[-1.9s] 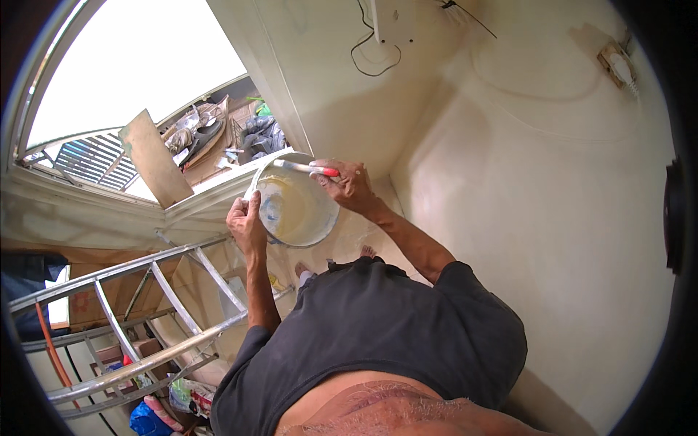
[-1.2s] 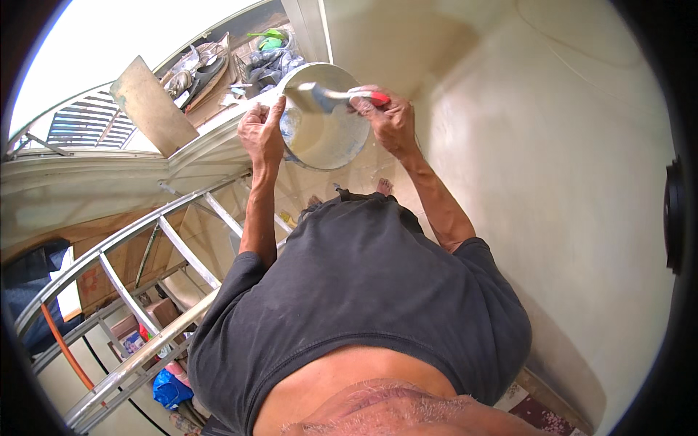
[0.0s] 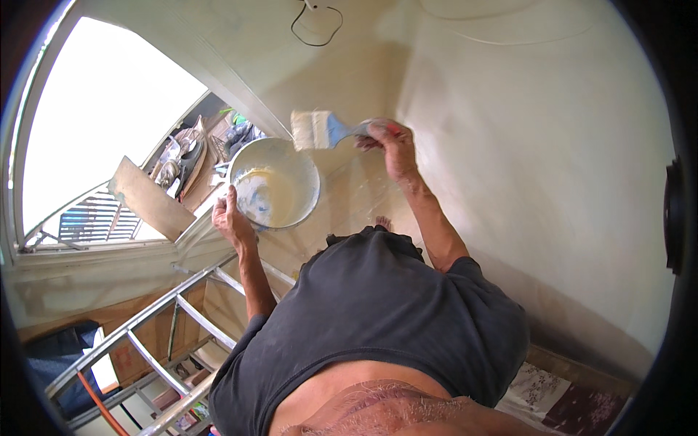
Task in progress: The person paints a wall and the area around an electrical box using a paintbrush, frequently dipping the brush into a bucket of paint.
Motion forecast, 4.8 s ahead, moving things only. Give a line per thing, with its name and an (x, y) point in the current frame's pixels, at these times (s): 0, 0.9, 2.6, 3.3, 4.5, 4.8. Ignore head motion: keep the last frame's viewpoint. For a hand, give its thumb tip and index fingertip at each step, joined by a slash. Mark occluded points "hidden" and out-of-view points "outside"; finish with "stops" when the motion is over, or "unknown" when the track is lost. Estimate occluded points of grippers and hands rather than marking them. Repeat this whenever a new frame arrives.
white paint bucket: (274, 183) (262, 196) (253, 200) (251, 201) (262, 204) (263, 206)
blue paintbrush with red-tipped handle: (344, 130) (411, 58) (397, 49) (362, 63) (276, 194) (269, 208)
left hand: (228, 187)/(237, 202) (218, 203)/(226, 224) (212, 210)/(221, 215) (211, 212)/(219, 218) (231, 203)/(232, 220) (237, 199)/(234, 220)
right hand: (373, 125)/(365, 125) (420, 67)/(418, 65) (401, 56)/(405, 54) (366, 69)/(368, 70) (292, 188)/(287, 183) (279, 203)/(277, 206)

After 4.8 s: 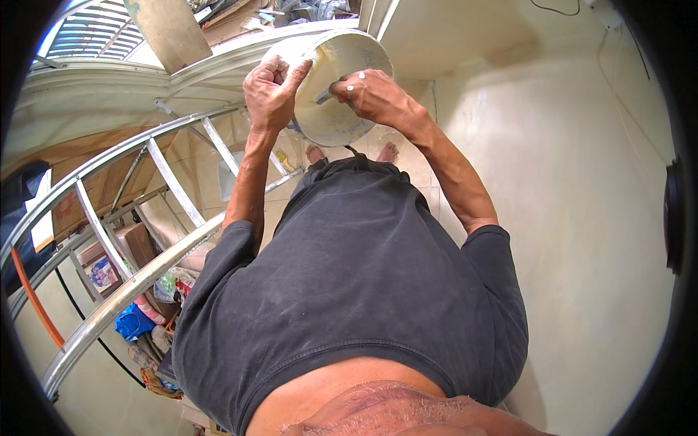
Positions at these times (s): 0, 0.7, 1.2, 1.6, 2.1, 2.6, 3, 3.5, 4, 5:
white paint bucket: (336, 89) (338, 88) (344, 85) (344, 90) (343, 83) (347, 87) (350, 81) (320, 80) (317, 81) (313, 87)
blue paintbrush with red-tipped handle: (330, 92) (371, 61) (349, 106) (389, 65) (339, 114) (406, 68) (372, 113) (476, 1) (538, 32) (510, 8)
left hand: (309, 63)/(285, 85) (304, 64)/(283, 86) (307, 57)/(290, 80) (302, 61)/(284, 83) (307, 54)/(289, 78) (308, 56)/(286, 81) (310, 54)/(295, 78) (275, 59)/(271, 83) (267, 64)/(264, 92) (264, 74)/(260, 102)
right hand: (348, 94)/(342, 95) (376, 74)/(380, 69) (369, 99)/(370, 100) (399, 89)/(403, 72) (357, 117)/(351, 115) (421, 90)/(424, 85) (398, 120)/(390, 118) (491, 27)/(491, 20) (531, 40)/(539, 37) (498, 20)/(509, 16)

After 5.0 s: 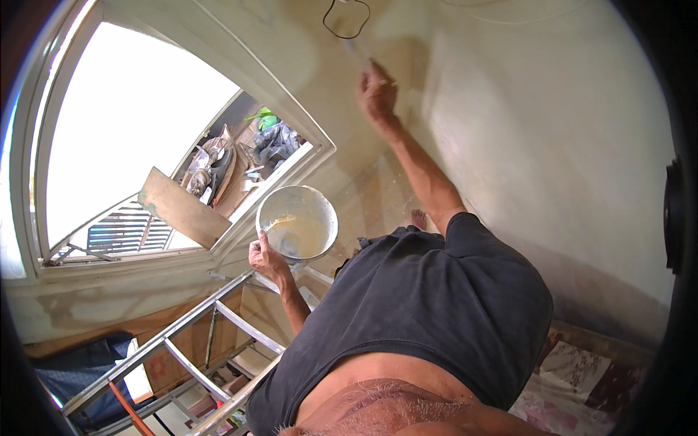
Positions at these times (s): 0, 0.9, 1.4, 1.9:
blue paintbrush with red-tipped handle: (359, 57) (318, 87) (380, 47) (307, 101)
right hand: (362, 74)/(364, 62) (327, 101)/(326, 92) (386, 58)/(388, 51) (323, 110)/(322, 100)

